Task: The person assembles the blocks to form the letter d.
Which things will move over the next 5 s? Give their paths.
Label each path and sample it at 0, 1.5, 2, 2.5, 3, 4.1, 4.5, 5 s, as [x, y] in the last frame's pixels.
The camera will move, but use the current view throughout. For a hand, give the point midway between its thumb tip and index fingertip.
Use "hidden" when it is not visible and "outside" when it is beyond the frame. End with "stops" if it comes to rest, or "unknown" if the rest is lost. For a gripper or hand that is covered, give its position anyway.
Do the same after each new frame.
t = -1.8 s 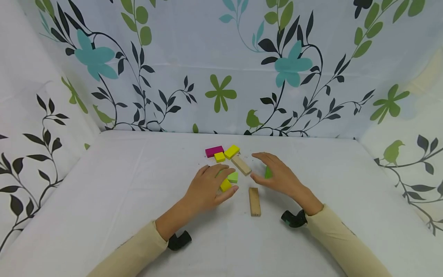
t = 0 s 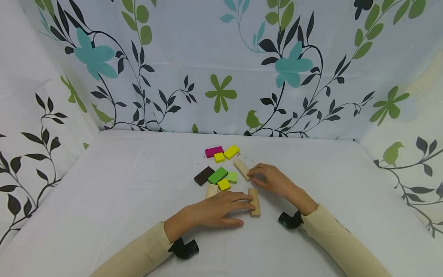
plain wooden block: [243, 170] [248, 176] [248, 176] [248, 177] stops
left hand: [245, 216] [243, 216] [244, 216] [244, 216] [244, 215] [229, 206] [217, 201] [210, 203]
right hand: [246, 178] [250, 186] [245, 173] [246, 176] [249, 184] [250, 189] stops

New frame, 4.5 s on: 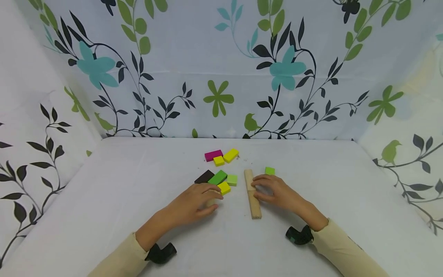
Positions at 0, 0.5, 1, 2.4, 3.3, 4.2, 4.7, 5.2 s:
pale wooden block: hidden [213, 198] [215, 203] [226, 221] [240, 227] [251, 236] [255, 236] [258, 235]
left hand: [216, 203] [209, 205] [211, 209] [222, 224] [237, 232] [247, 239] [251, 240] [254, 240]

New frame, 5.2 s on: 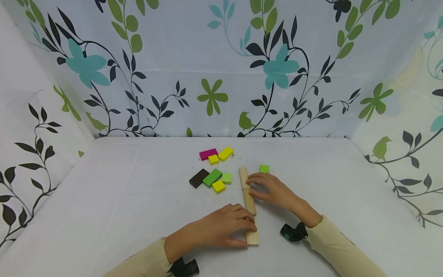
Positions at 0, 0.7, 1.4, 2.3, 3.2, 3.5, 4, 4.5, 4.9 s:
lime green rectangular block: [264, 169] [264, 169] [264, 169] [263, 176] [257, 168] [253, 165] [247, 160] [242, 160] [240, 161]

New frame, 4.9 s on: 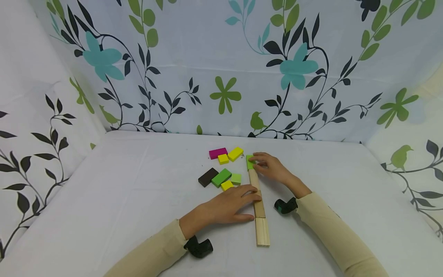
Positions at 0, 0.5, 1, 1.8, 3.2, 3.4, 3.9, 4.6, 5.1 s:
darker green rectangular block: [221, 177] [221, 177] [221, 177] [221, 177] [223, 179] [223, 180] [217, 181] [210, 191] [211, 200]
dark brown block: [208, 177] [208, 177] [208, 177] [208, 177] hidden hidden hidden hidden [203, 186]
left hand: [254, 209] [253, 209] [253, 209] [253, 208] [225, 180] [223, 181] [218, 183] [212, 192] [212, 202]
right hand: [248, 163] [248, 162] [248, 167] [252, 187] stops

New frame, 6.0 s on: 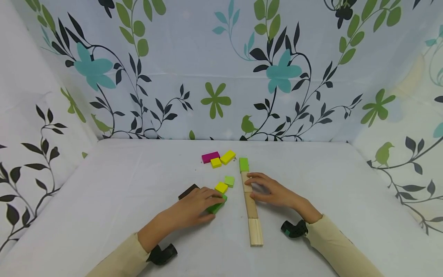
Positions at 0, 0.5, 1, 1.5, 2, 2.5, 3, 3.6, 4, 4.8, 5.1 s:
darker green rectangular block: [217, 205] [224, 199] [231, 196] stops
dark brown block: [188, 192] [188, 192] [188, 192] [188, 192] [188, 192] [188, 192] [188, 192] [191, 196] [195, 197] [208, 201] [209, 204]
left hand: [216, 208] [224, 202] [229, 201] [232, 200] [231, 198] [215, 197] [202, 195] [195, 195] [198, 198] [207, 204] [209, 206]

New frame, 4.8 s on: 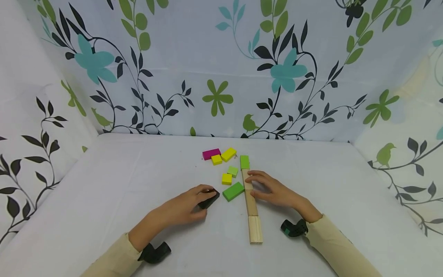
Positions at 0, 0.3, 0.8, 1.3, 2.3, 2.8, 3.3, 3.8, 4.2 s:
left hand: [208, 202] [209, 204] [211, 205] [212, 206] [205, 192] [204, 181] [206, 169] [206, 160] [205, 161]

